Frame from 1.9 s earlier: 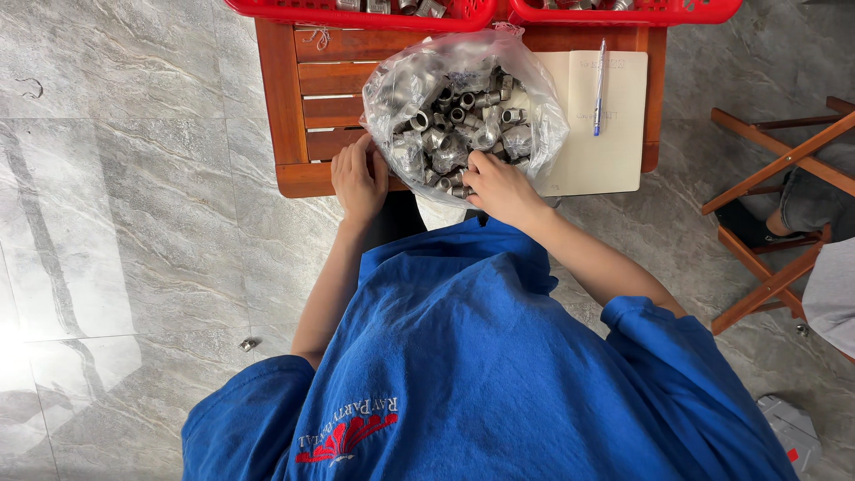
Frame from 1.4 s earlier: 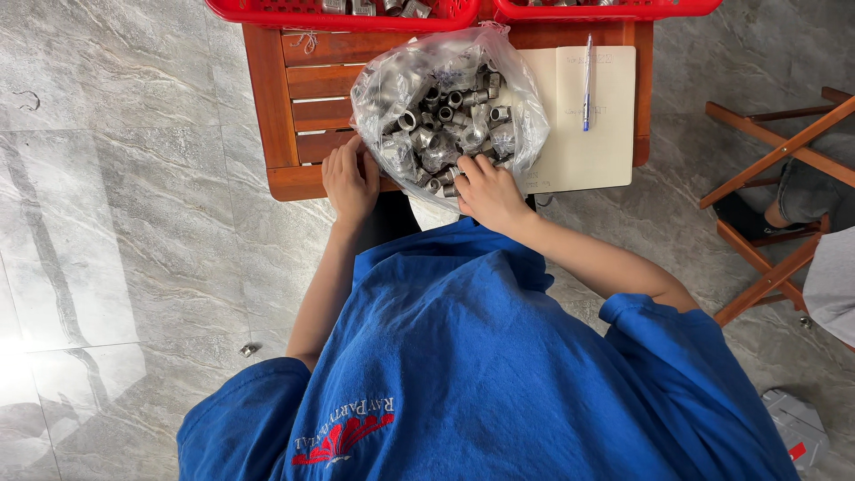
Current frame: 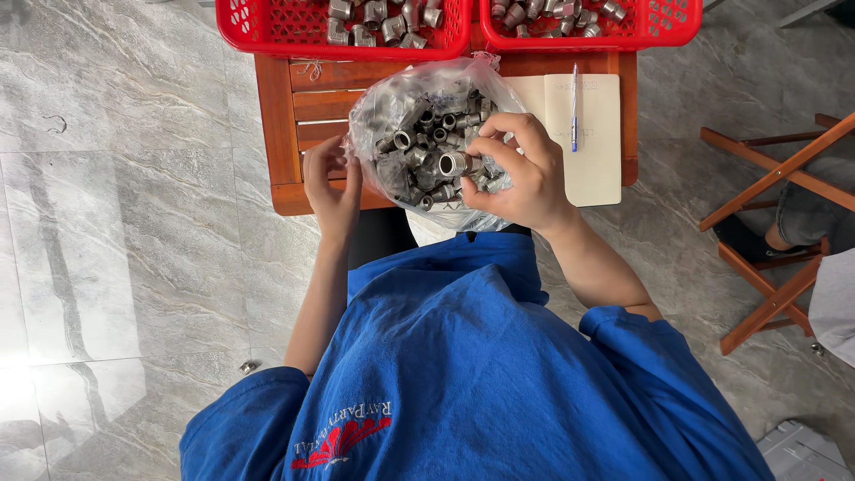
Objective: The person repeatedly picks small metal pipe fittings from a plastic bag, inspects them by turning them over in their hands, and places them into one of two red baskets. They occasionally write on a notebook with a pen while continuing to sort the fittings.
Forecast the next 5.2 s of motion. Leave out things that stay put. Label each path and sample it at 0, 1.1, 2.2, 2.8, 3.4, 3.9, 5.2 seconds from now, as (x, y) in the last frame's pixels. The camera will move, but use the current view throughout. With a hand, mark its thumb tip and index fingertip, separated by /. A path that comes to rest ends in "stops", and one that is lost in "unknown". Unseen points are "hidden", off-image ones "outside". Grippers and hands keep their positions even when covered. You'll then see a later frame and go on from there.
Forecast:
straight threaded metal pipe fitting: (457, 164) (488, 225) (489, 249) (485, 239) (483, 243) (486, 248) (490, 260)
left hand: (352, 156)/(341, 138) (474, 237)/(473, 214) (474, 263)/(474, 238) (470, 253)/(470, 228) (478, 251)/(480, 226) (487, 261)/(489, 235) (504, 272)/(500, 250)
right hand: (466, 172)/(473, 153) (494, 234)/(504, 209) (495, 253)/(500, 232) (492, 247)/(498, 222) (486, 252)/(494, 229) (484, 259)/(491, 235) (494, 266)/(501, 243)

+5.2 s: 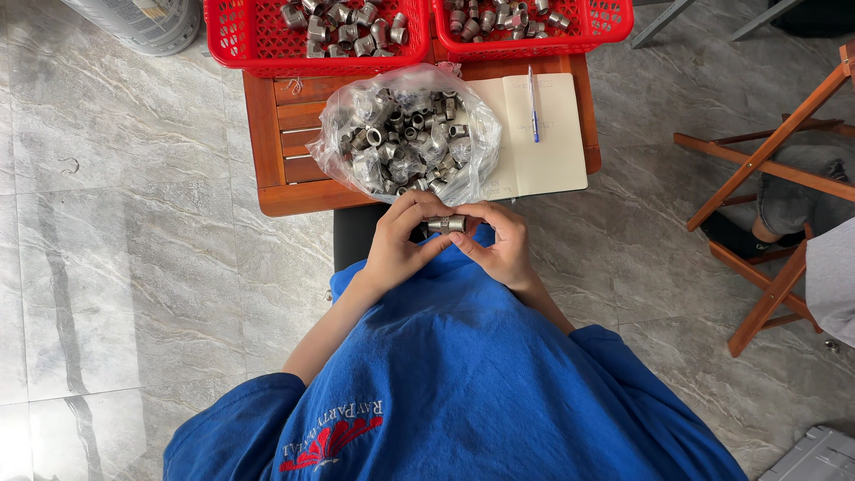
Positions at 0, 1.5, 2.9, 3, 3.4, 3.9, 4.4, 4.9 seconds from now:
straight threaded metal pipe fitting: (446, 224) (458, 210) (461, 199) (462, 199) (465, 197) (467, 201) (511, 76) hidden
left hand: (459, 233)/(452, 211) (465, 222)/(451, 198) (453, 207)/(444, 190) (452, 206)/(444, 189) (456, 206)/(450, 189) (461, 209)/(456, 190) (428, 203)/(427, 189) (385, 195)/(388, 189)
right hand: (452, 232)/(457, 211) (465, 224)/(477, 191) (467, 208)/(475, 186) (466, 208)/(476, 186) (470, 207)/(478, 185) (476, 209)/(485, 186) (529, 63)/(514, 66) (534, 30)/(530, 22)

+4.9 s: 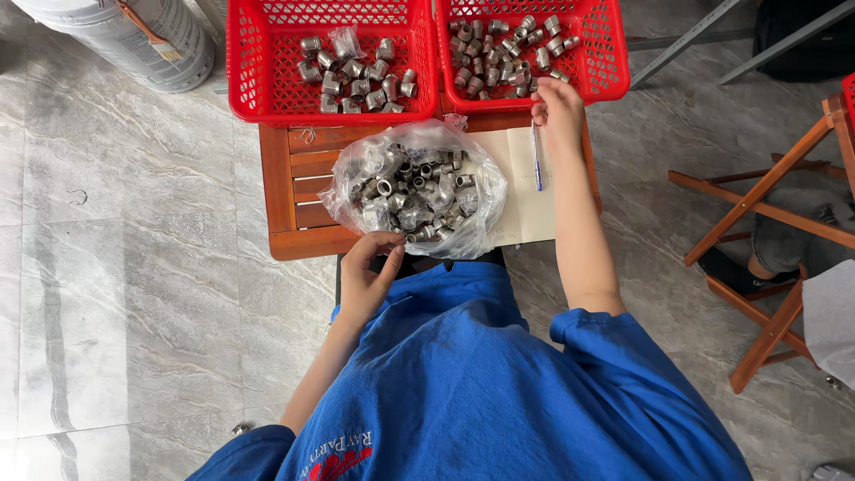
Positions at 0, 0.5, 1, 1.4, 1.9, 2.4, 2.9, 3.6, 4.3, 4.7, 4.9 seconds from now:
blue and white ballpoint pen: (537, 158) (539, 155) (635, 180) (607, 175) (590, 148) (587, 148) (584, 149) (523, 158) (499, 163) stops
left hand: (400, 247)/(403, 241) (339, 206)/(340, 197) (352, 205)/(349, 198) (353, 204)/(349, 198) (350, 204)/(345, 197) (349, 204)/(345, 198) (349, 205)/(344, 198) (350, 204)/(346, 196) (351, 207)/(347, 197) stops
right hand: (540, 88)/(536, 81) (537, 154)/(543, 132) (635, 164)/(646, 171) (605, 159)/(602, 152) (572, 131)/(579, 144) (569, 130)/(575, 143) (570, 133)/(576, 145) (525, 143)/(513, 130) (459, 176)/(456, 183) (458, 176)/(456, 176) (459, 178)/(455, 176)

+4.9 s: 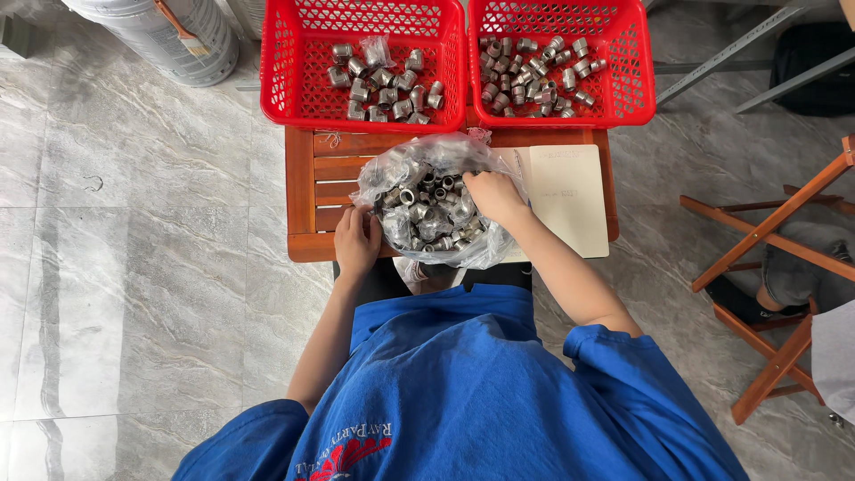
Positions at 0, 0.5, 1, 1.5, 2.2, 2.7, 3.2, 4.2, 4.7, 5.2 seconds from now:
straight threaded metal pipe fitting: hidden hidden (459, 251) (459, 217) (494, 239) (492, 242) (491, 224) (495, 238) (496, 225) (498, 239)
left hand: (374, 216)/(370, 207) (363, 219)/(363, 213) (462, 259)/(461, 242) (459, 234)/(450, 204) (486, 252)/(483, 222) (483, 241)/(468, 246) (485, 231)/(482, 209) (494, 241)/(498, 223) (491, 235)/(488, 208) (492, 240)/(488, 210)
right hand: (479, 190)/(476, 188) (470, 210)/(461, 193) (472, 256)/(476, 237) (468, 232)/(470, 204) (507, 249)/(513, 222) (503, 255)/(504, 244) (502, 233)/(506, 214) (500, 249)/(500, 230) (503, 234)/(511, 212) (513, 244)/(504, 232)

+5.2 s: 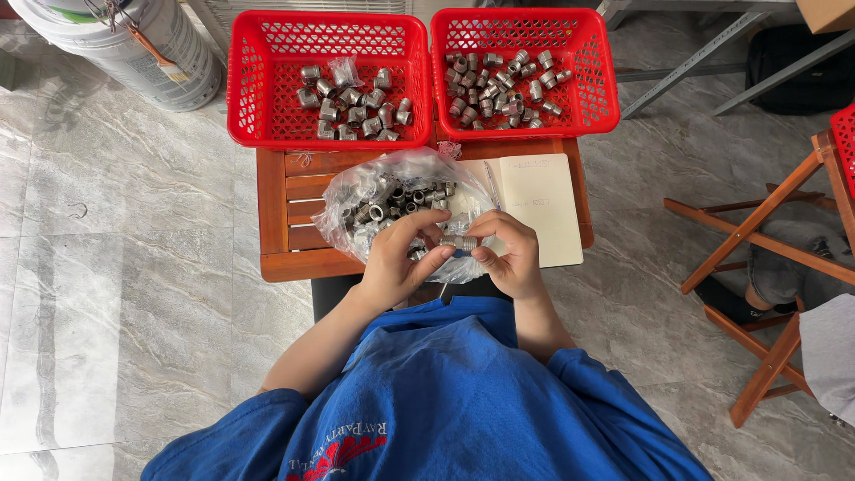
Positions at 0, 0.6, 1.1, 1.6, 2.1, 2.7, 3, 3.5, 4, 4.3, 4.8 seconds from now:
straight threaded metal pipe fitting: (458, 244) (459, 250) (456, 239) (465, 246) (459, 246) (452, 250) (452, 250) (509, 208) (609, 109) (553, 88) hidden
left hand: (451, 246)/(446, 217) (448, 249)/(446, 220) (457, 254)/(449, 226) (455, 258)/(455, 239) (457, 263)/(450, 238) (455, 264)/(444, 239) (450, 263)/(440, 237) (338, 210)/(333, 204) (344, 219)/(337, 213) stops
right hand: (472, 249)/(466, 238) (471, 244)/(466, 252) (471, 246)/(467, 221) (484, 251)/(475, 230) (482, 234)/(472, 224) (455, 266)/(456, 235) (455, 267)/(459, 238) (519, 208)/(507, 198) (617, 111)/(606, 91) (568, 83)/(551, 81) (616, 69)/(601, 54)

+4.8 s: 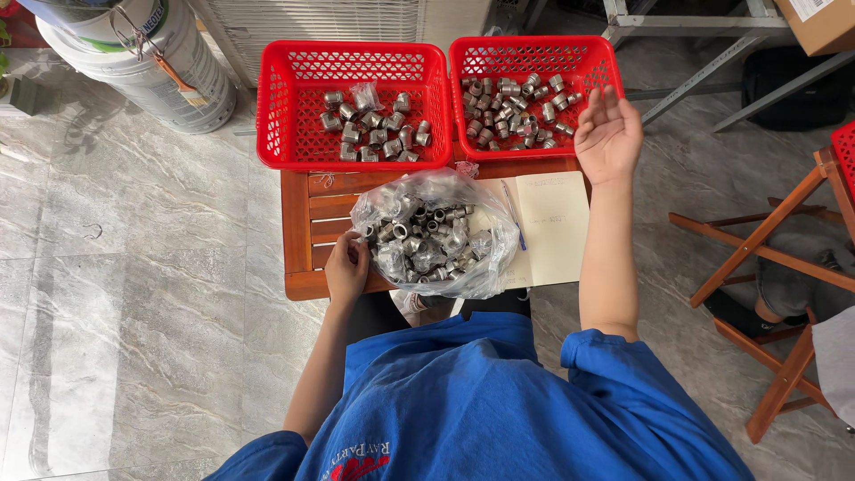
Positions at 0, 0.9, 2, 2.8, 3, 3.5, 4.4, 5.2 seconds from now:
blue and white ballpoint pen: (514, 215) (545, 237) (648, 198) (621, 207) (618, 201) (611, 195) stops
right hand: (624, 99)/(610, 85) (531, 235)/(533, 216) (613, 189)/(611, 181) (590, 201)/(596, 205) (585, 198)/(589, 201) (586, 191)/(590, 193) (579, 195)/(582, 196) (580, 195)/(582, 196)

